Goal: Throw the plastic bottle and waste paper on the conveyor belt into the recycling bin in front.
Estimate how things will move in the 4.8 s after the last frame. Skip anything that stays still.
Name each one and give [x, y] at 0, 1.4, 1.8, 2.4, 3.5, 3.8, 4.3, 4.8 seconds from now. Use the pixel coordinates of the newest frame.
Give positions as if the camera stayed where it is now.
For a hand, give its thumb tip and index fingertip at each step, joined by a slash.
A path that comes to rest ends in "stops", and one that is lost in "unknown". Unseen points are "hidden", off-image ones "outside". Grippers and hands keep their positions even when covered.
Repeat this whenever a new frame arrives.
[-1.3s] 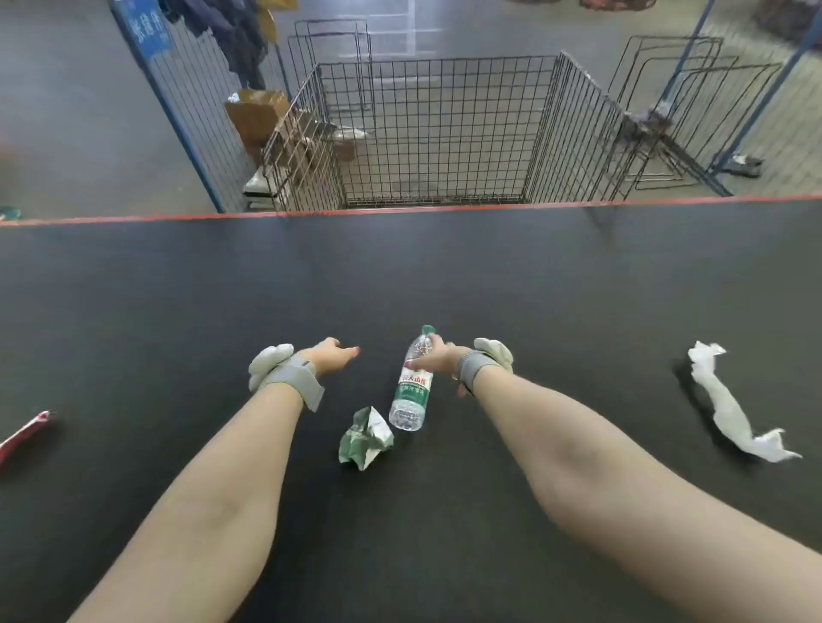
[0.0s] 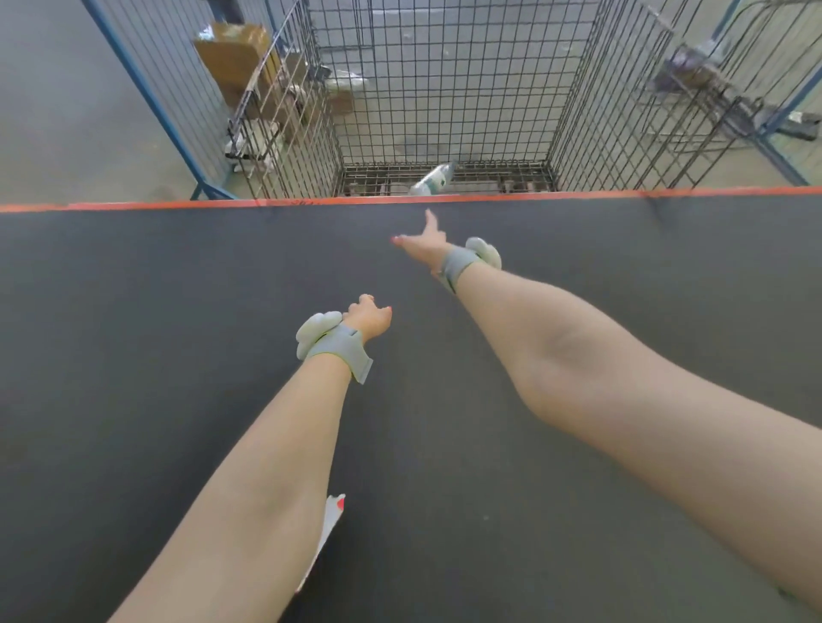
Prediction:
red-label cola bottle: hidden [309, 398] [375, 383] [358, 183] stops
white drink bottle with orange cap: hidden hidden hidden hidden outside outside outside [158, 542]
left hand: [385, 308]/[364, 300] [355, 485]/[309, 434] [406, 413]/[366, 371] [414, 214]/[382, 219] [311, 515]/[271, 470] [223, 535]/[179, 491] [195, 536]/[154, 501] [219, 429]/[238, 436]
right hand: [393, 239]/[430, 215] [419, 460]/[441, 411] [456, 375]/[477, 339] [438, 199]/[468, 177] [381, 497]/[411, 426] [319, 539]/[351, 462] [284, 536]/[302, 497] [248, 463]/[310, 403]

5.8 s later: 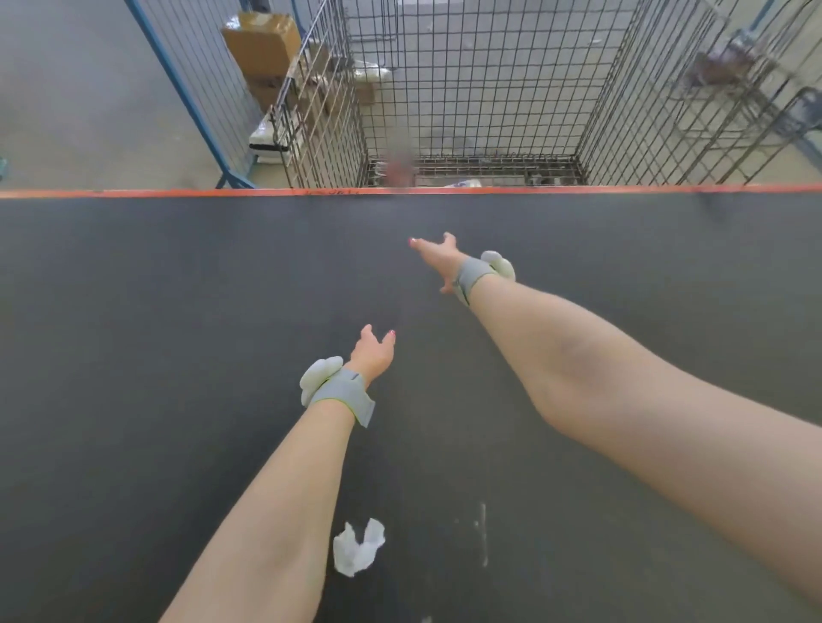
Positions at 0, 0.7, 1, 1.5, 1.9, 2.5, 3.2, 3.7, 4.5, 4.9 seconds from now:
clear water bottle with red and white label: hidden hidden hidden hidden hidden [291, 475] [393, 165] [393, 165] hidden hidden
left hand: [390, 331]/[365, 328] [358, 527]/[316, 482] [346, 515]/[305, 469] [325, 491]/[278, 458] [274, 511]/[212, 464] [340, 476]/[298, 424] [440, 190]/[402, 186] [411, 344]/[372, 320] [311, 516]/[294, 476] [339, 507]/[312, 468]
right hand: [404, 240]/[447, 237] [451, 569]/[465, 475] [434, 499]/[447, 424] [436, 468]/[447, 396] [367, 485]/[371, 411] [390, 450]/[396, 383] [444, 208]/[470, 183] [435, 333]/[455, 299] [399, 540]/[408, 481] [430, 489]/[433, 440]

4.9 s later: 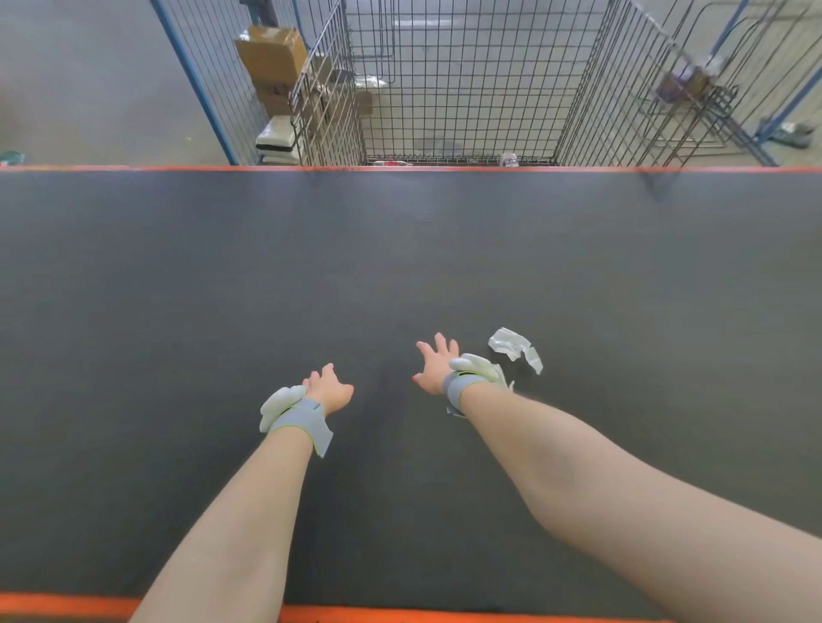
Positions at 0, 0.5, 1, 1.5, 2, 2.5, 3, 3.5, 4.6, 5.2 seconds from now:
blue-cap water bottle: hidden hidden outside outside outside [305, 409] [364, 190] hidden hidden hidden
left hand: [347, 387]/[324, 364] [354, 380]/[322, 357] [293, 375]/[285, 370] [245, 395]/[195, 369] [189, 399]/[157, 384] [222, 392]/[196, 383] [311, 285]/[288, 277] [332, 304]/[309, 287] [298, 402]/[272, 372] [263, 411]/[223, 360]
right hand: [418, 377]/[421, 345] [420, 390]/[435, 348] [372, 349]/[371, 334] [308, 415]/[297, 330] [255, 396]/[274, 350] [290, 419]/[289, 358] [363, 172]/[407, 183] [364, 244]/[393, 225] [387, 383]/[383, 348] [355, 378]/[348, 336]

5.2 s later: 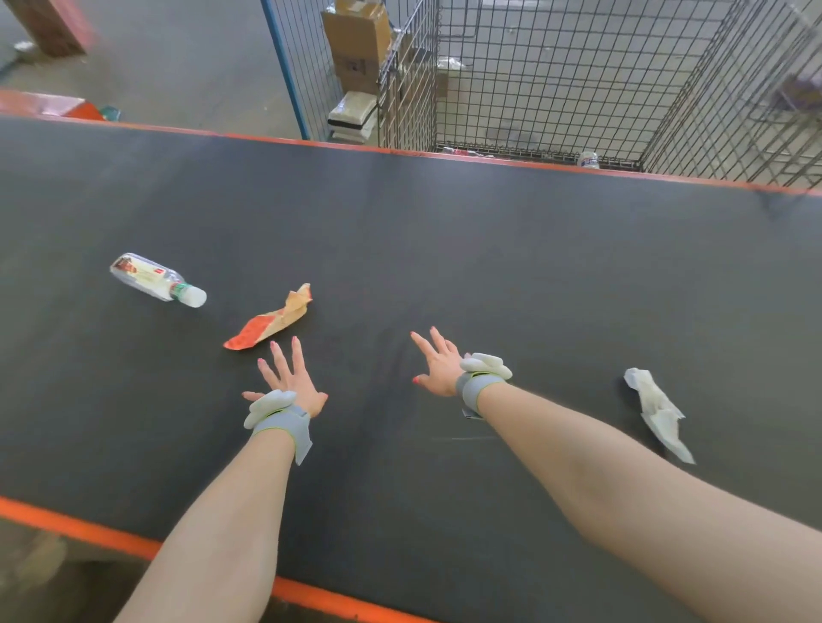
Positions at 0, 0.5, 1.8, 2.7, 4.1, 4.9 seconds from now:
small clear bottle with green neck band: [155, 279] [155, 279] [486, 132] hidden hidden hidden
wide bottle with dark blue label: hidden hidden hidden [135, 274] [135, 274] [495, 111]
left hand: [323, 395]/[292, 338] [364, 384]/[358, 352] [468, 121]/[471, 158] [443, 387]/[419, 349] [342, 350]/[318, 321] [427, 222]/[411, 204]
right hand: [417, 376]/[415, 332] [425, 356]/[427, 319] [509, 196]/[527, 175] [487, 403]/[502, 368] [393, 362]/[379, 304] [502, 144]/[526, 110]

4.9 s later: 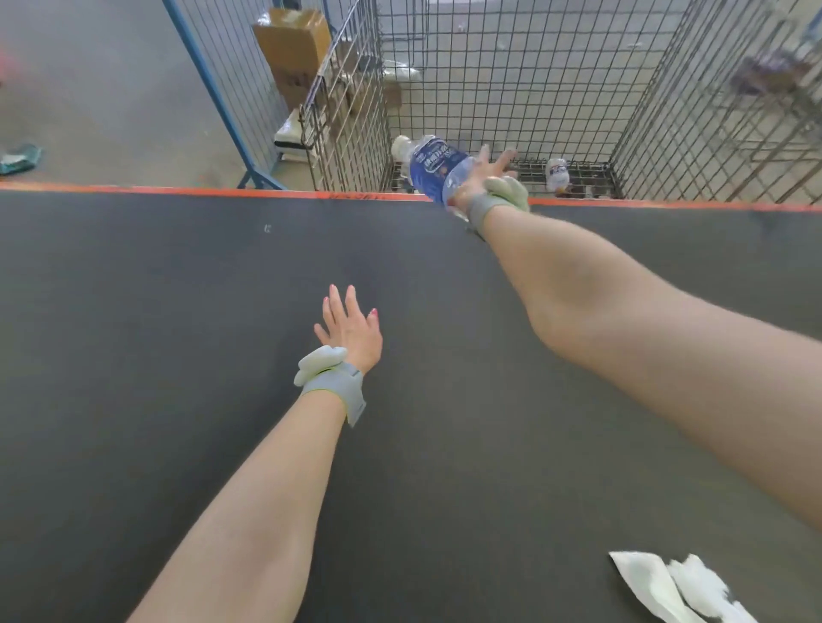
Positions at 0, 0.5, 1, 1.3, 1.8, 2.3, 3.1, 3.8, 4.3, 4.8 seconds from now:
wide bottle with dark blue label: [437, 170] [443, 193] hidden hidden hidden hidden hidden hidden hidden hidden
clear water bottle with red and white label: hidden hidden hidden hidden hidden hidden outside outside [361, 427] [503, 194]
left hand: [367, 311]/[345, 287] [380, 414]/[358, 379] [354, 559]/[328, 501] [357, 602]/[323, 539] [380, 558]/[344, 490] [392, 563]/[363, 498] [386, 553]/[364, 489] [272, 491]/[242, 436] [374, 423]/[337, 396] [485, 213]/[436, 222]
right hand: [454, 199]/[479, 154] [437, 409]/[448, 360] [437, 556]/[457, 481] [443, 615]/[457, 529] [465, 528]/[475, 451] [482, 543]/[490, 469] [478, 537]/[487, 471] [425, 474]/[423, 416] [454, 443]/[456, 388] [502, 310]/[524, 270]

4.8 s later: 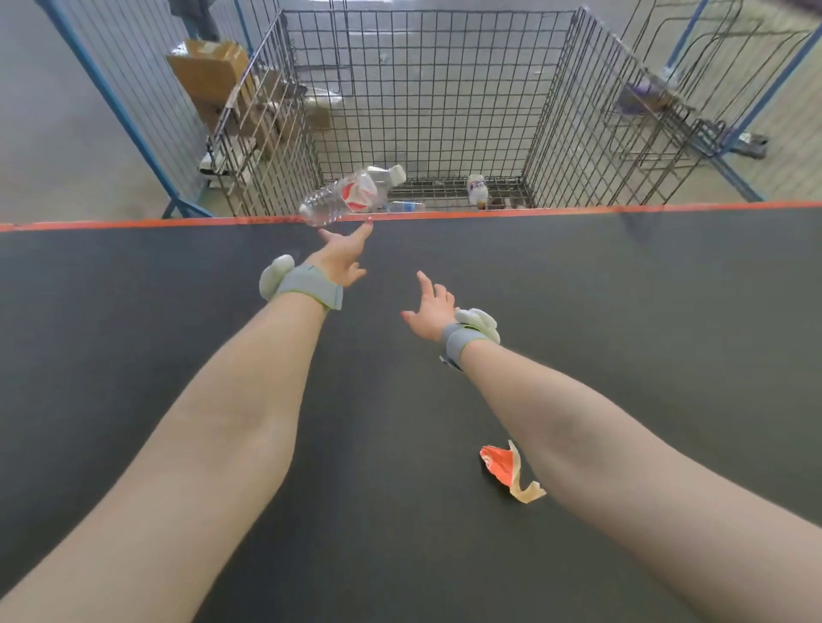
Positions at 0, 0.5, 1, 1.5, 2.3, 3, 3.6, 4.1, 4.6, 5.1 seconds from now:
Pepsi bottle: hidden hidden hidden outside outside [341, 455] [380, 200] hidden hidden hidden
left hand: [374, 227]/[337, 237] [364, 360]/[316, 342] [333, 524]/[302, 472] [313, 537]/[272, 486] [163, 559]/[117, 527] [219, 497]/[201, 463] [299, 387]/[278, 363] [291, 455]/[262, 420] [238, 546]/[202, 506] [162, 574]/[107, 538]
right hand: [406, 313]/[423, 275] [393, 366]/[402, 318] [397, 501]/[426, 457] [380, 526]/[406, 455] [286, 551]/[311, 475] [300, 487]/[348, 423] [341, 250]/[394, 228] [346, 415]/[370, 359] [371, 541]/[385, 474] [269, 551]/[283, 481]

